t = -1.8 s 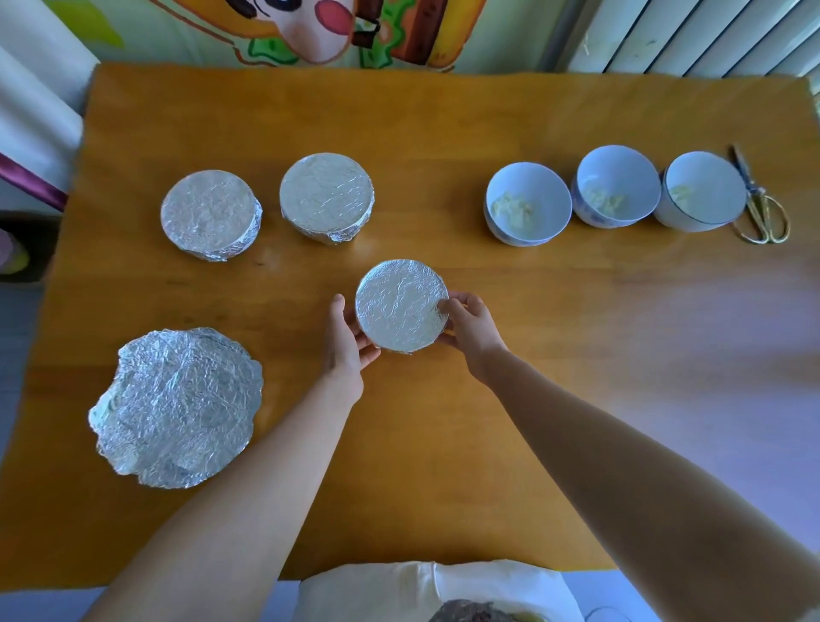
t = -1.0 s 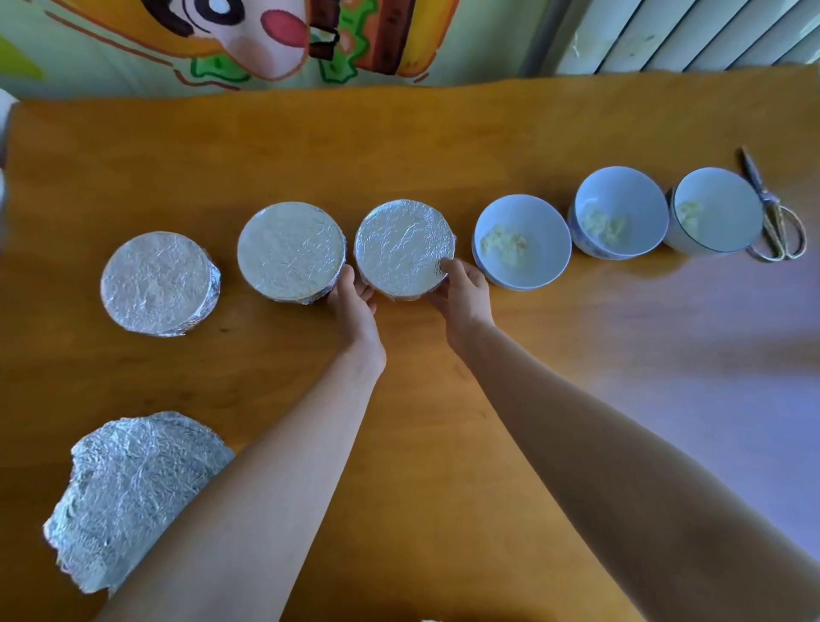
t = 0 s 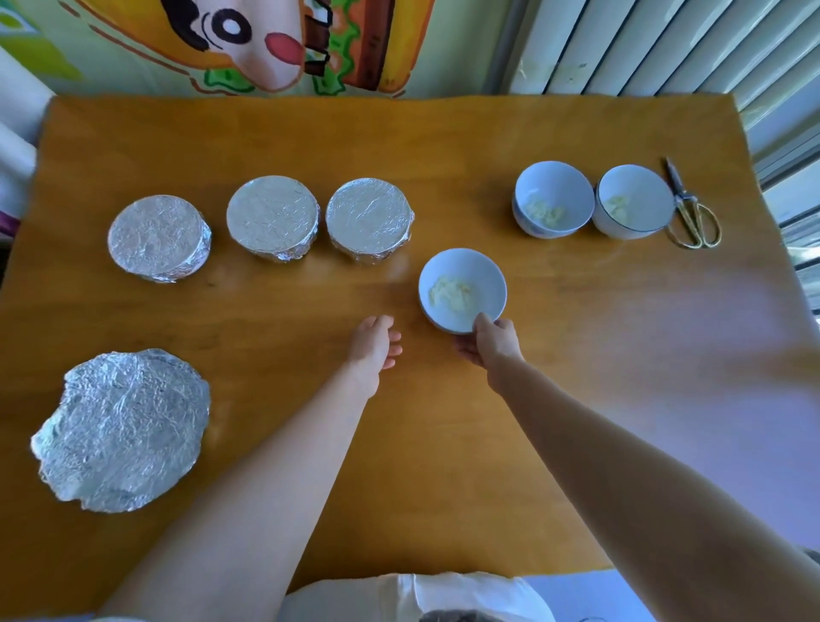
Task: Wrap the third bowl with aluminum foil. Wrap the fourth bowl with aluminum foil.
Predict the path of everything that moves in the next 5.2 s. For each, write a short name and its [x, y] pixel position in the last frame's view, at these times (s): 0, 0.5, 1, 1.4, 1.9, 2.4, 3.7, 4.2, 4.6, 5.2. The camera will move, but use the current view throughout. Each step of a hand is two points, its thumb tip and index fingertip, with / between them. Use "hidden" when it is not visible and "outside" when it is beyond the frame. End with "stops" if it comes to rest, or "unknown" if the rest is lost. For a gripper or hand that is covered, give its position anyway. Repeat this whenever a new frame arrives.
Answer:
white bowl with chopped food: [463, 290] [349, 384] [293, 394] stops
rectangular aluminum foil sheet: [122, 430] [122, 430] [122, 430] [134, 429] [134, 420] [225, 422] [334, 422] [315, 407] [302, 401] [296, 369]
left hand: [387, 320]/[394, 320] [300, 394]/[309, 387] [145, 470]/[130, 455] [107, 479]/[117, 482] [89, 454]/[119, 465] [145, 399]/[117, 445] [244, 391]/[246, 426] [239, 355]/[233, 393] [207, 338]/[208, 380] [219, 351]/[218, 378]
right hand: [476, 327]/[473, 324] [388, 403]/[380, 397] [266, 470]/[255, 481] [184, 438]/[198, 448] [195, 418]/[194, 448] [284, 400]/[291, 417] [366, 352]/[373, 367] [346, 340]/[353, 360] [341, 335]/[350, 362] [341, 345]/[362, 376]

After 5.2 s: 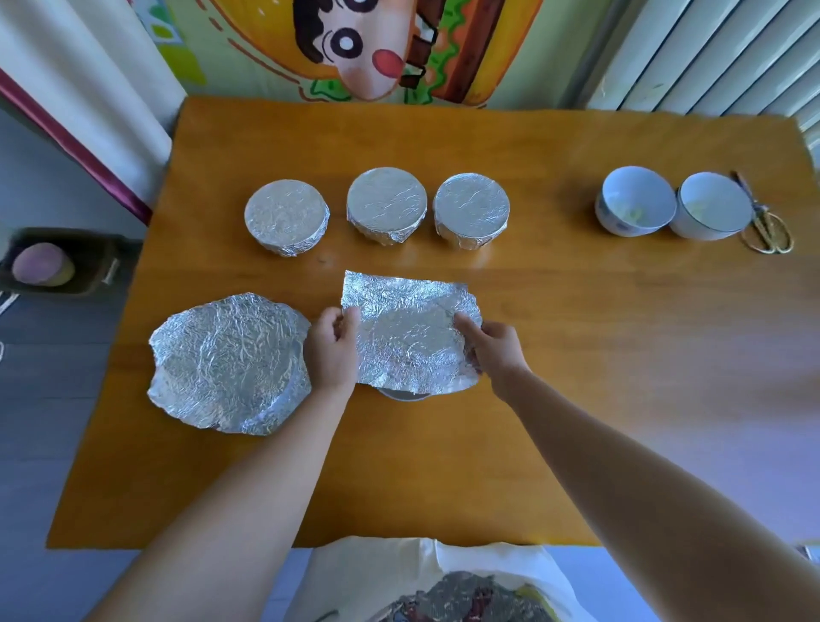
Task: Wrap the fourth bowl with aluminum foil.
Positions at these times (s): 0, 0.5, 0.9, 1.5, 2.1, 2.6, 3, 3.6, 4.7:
rectangular aluminum foil sheet: [410, 333] [407, 343] [407, 344] [406, 350] stops
left hand: [353, 309]/[351, 333] [345, 322]/[344, 346] [345, 327]/[345, 351] [338, 335]/[338, 356] [447, 377]/[415, 311] [442, 400]/[395, 308] [438, 403]/[390, 310] [415, 403]/[383, 310] [411, 407]/[374, 313]
right hand: [454, 314]/[470, 343] [453, 316]/[471, 348] [464, 318]/[480, 355] [465, 325]/[480, 359] [463, 324]/[478, 358] [453, 330]/[464, 362] [440, 319]/[453, 288] [417, 413]/[411, 303] [420, 414]/[419, 301]

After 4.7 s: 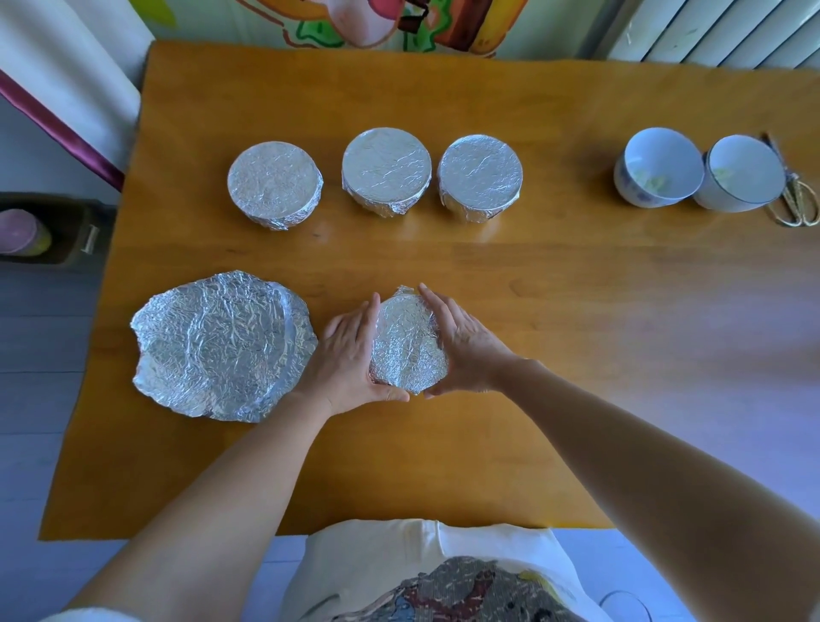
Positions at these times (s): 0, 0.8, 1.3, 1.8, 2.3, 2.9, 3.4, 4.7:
left hand: [417, 397]/[375, 294] [429, 391]/[390, 293] [431, 394]/[388, 292] [426, 396]/[390, 290] [422, 399]/[383, 287] [432, 386]/[391, 292] [438, 394]/[378, 298] [421, 403]/[385, 292]
right hand: [425, 401]/[424, 282] [430, 391]/[418, 279] [431, 394]/[421, 278] [423, 397]/[406, 281] [421, 400]/[410, 281] [436, 389]/[422, 283] [434, 392]/[396, 285] [425, 398]/[406, 278]

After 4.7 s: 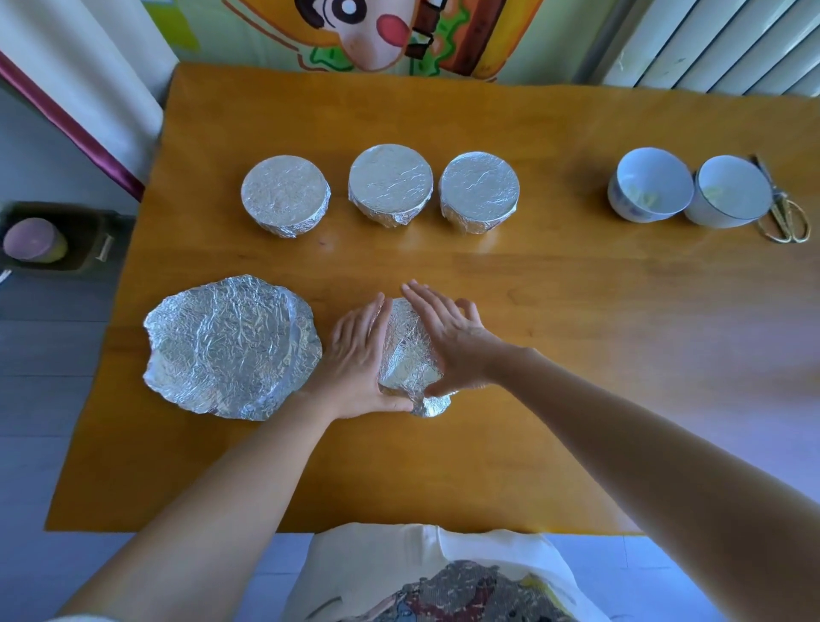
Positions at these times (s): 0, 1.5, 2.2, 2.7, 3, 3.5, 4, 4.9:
white bowl with chopped food: [406, 348] [403, 345] [403, 330] stops
rectangular aluminum foil sheet: [406, 346] [403, 344] [403, 328] stops
left hand: [418, 403]/[386, 296] [421, 395]/[374, 297] [383, 381]/[369, 284] [419, 381]/[378, 283] [417, 378]/[375, 283] [415, 378]/[376, 279] [410, 383]/[392, 272] [412, 382]/[372, 273]
right hand: [423, 399]/[407, 282] [425, 396]/[397, 283] [384, 384]/[439, 275] [414, 384]/[410, 269] [414, 382]/[406, 269] [417, 380]/[409, 265] [407, 387]/[412, 276] [401, 383]/[427, 271]

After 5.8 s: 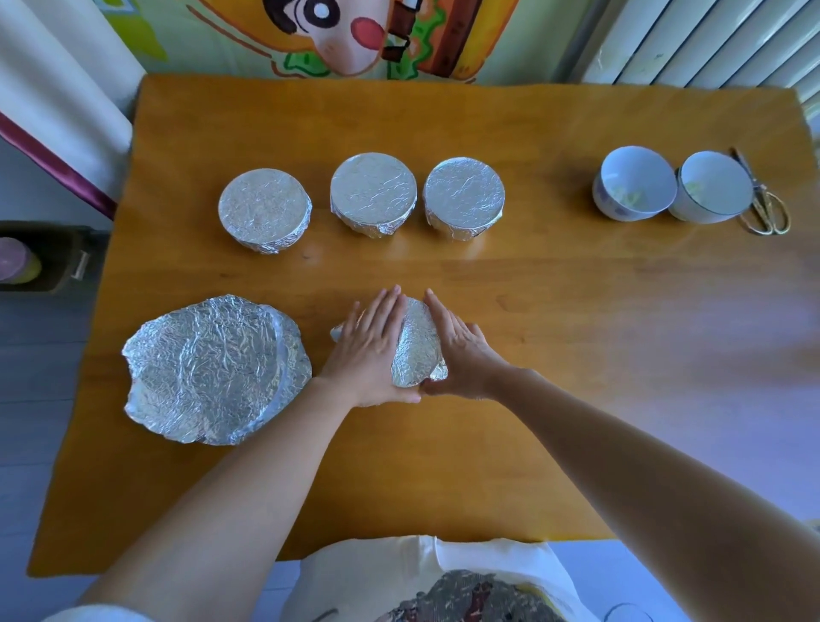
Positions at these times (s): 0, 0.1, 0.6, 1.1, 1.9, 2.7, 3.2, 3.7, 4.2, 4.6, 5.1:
left hand: [424, 396]/[400, 291] [417, 398]/[398, 294] [434, 400]/[406, 294] [443, 374]/[415, 294] [446, 366]/[416, 296] [359, 300]/[381, 291] [449, 362]/[430, 302] [436, 367]/[424, 300] stops
right hand: [416, 392]/[430, 288] [418, 391]/[432, 288] [440, 382]/[449, 293] [444, 351]/[436, 314] [440, 339]/[429, 330] [439, 336]/[420, 340] [438, 335]/[422, 338] [463, 344]/[463, 317] [447, 352]/[444, 348] [451, 351]/[447, 347] [446, 346]/[442, 337]

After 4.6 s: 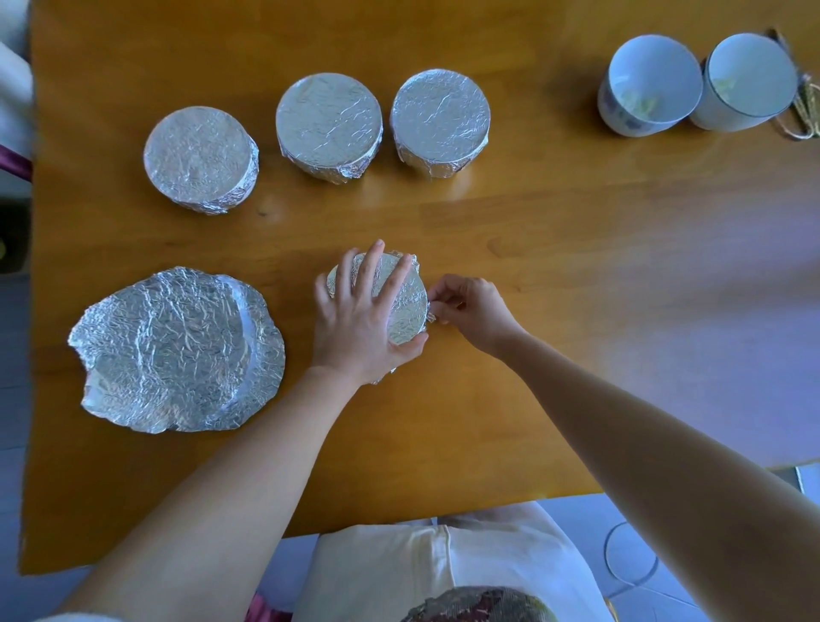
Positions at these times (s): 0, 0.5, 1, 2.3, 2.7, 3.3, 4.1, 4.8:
left hand: [419, 329]/[401, 255] [420, 326]/[400, 255] [418, 336]/[410, 263] [417, 333]/[407, 262] [418, 332]/[406, 262] [420, 323]/[397, 254] [426, 318]/[394, 254] [426, 312]/[395, 254]
right hand: [437, 310]/[431, 306] [431, 305]/[426, 295] [431, 306]/[432, 304] [432, 318]/[432, 308] [435, 311]/[432, 308] [441, 317]/[409, 295] [432, 321]/[428, 324] [445, 301]/[434, 304]

